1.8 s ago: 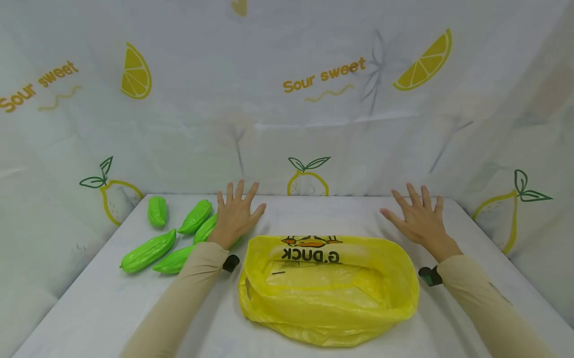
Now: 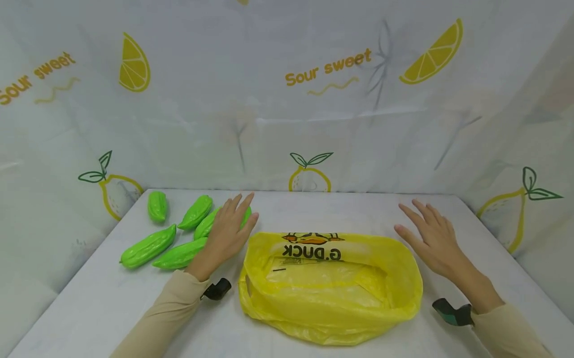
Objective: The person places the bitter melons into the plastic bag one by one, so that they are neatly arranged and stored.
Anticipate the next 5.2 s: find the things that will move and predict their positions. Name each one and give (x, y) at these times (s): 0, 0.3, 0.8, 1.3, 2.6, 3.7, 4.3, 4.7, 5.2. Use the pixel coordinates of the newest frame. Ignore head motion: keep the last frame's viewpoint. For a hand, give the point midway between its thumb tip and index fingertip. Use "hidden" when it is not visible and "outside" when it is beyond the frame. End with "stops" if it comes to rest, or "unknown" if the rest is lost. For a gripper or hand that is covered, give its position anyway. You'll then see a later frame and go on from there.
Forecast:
left hand: (261, 205) (259, 209) (263, 224) (264, 237) (260, 239) (257, 240) (232, 233) (218, 239) (213, 244)
right hand: (408, 217) (408, 223) (398, 231) (394, 249) (396, 246) (387, 259) (389, 256) (393, 253) (398, 266)

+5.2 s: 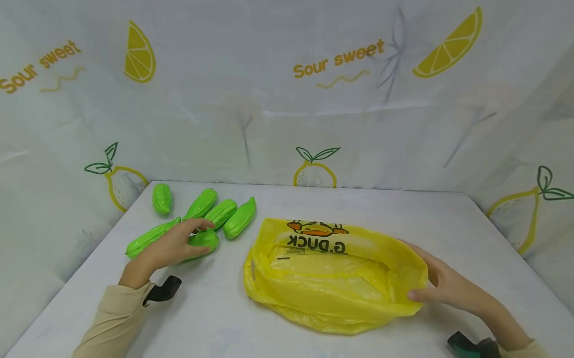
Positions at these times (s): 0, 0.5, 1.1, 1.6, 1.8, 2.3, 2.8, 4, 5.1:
green bitter melon: (190, 247) (192, 248) (195, 254) (201, 262) (202, 262) (212, 250) (222, 247) (263, 230) (280, 242)
left hand: (217, 239) (211, 244) (216, 248) (221, 249) (223, 249) (227, 235) (236, 230) (270, 215) (292, 233)
right hand: (406, 265) (398, 263) (397, 263) (395, 265) (396, 265) (396, 264) (394, 264) stops

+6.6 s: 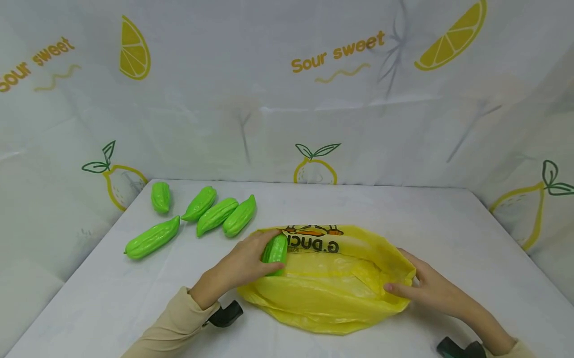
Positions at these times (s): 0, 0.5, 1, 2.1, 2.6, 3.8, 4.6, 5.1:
left hand: (288, 248) (287, 249) (286, 250) (285, 239) (271, 226) (245, 216) (247, 222) (247, 227)

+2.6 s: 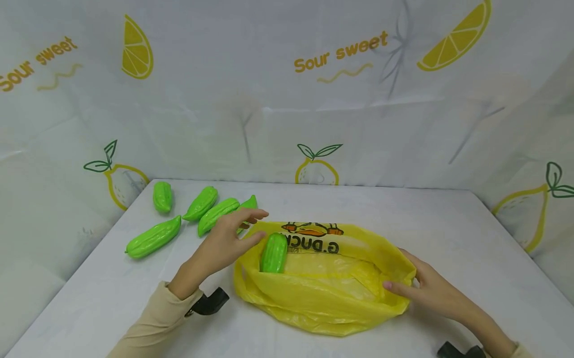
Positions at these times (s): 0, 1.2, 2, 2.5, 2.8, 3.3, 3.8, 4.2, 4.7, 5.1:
green bitter melon: (242, 215) (242, 215) (241, 215) (242, 220) (241, 223) (237, 232) (232, 238) (232, 233) (231, 224) (234, 222)
left hand: (273, 226) (246, 216) (248, 222) (249, 228) (248, 229) (246, 234) (247, 234) (245, 227) (243, 218) (246, 215)

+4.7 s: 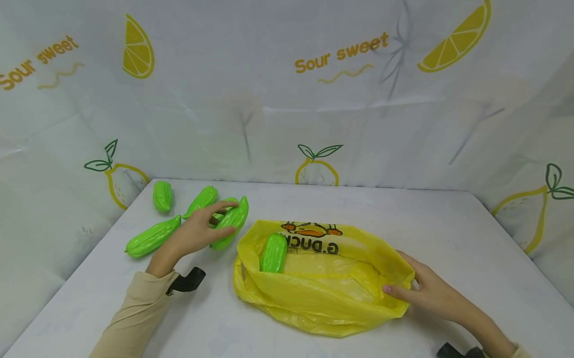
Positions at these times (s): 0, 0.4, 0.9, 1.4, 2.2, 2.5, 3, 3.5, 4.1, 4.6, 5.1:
green bitter melon: (231, 224) (234, 222) (240, 220) (256, 222) (280, 230) (290, 240) (296, 251) (294, 255) (290, 261) (297, 266) (292, 263)
left hand: (243, 218) (246, 215) (252, 213) (268, 214) (290, 224) (300, 233) (310, 248) (310, 254) (304, 254) (308, 267) (304, 263)

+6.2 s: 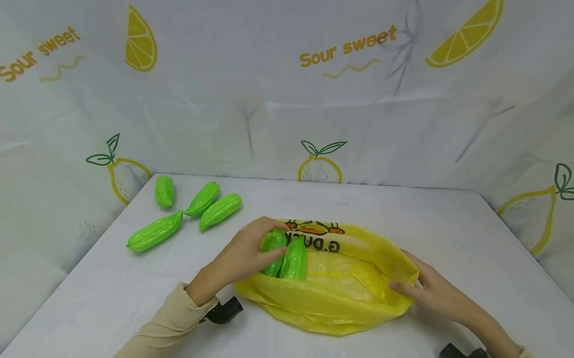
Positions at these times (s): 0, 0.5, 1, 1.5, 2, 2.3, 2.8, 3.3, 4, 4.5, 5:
green bitter melon: (221, 212) (221, 212) (221, 212) (221, 212) (221, 212) (221, 210) (222, 211) (220, 213) (225, 221) (227, 227) (227, 232)
left hand: (294, 241) (278, 225) (260, 213) (250, 210) (240, 208) (237, 209) (234, 210) (227, 210) (229, 218) (238, 225) (241, 223)

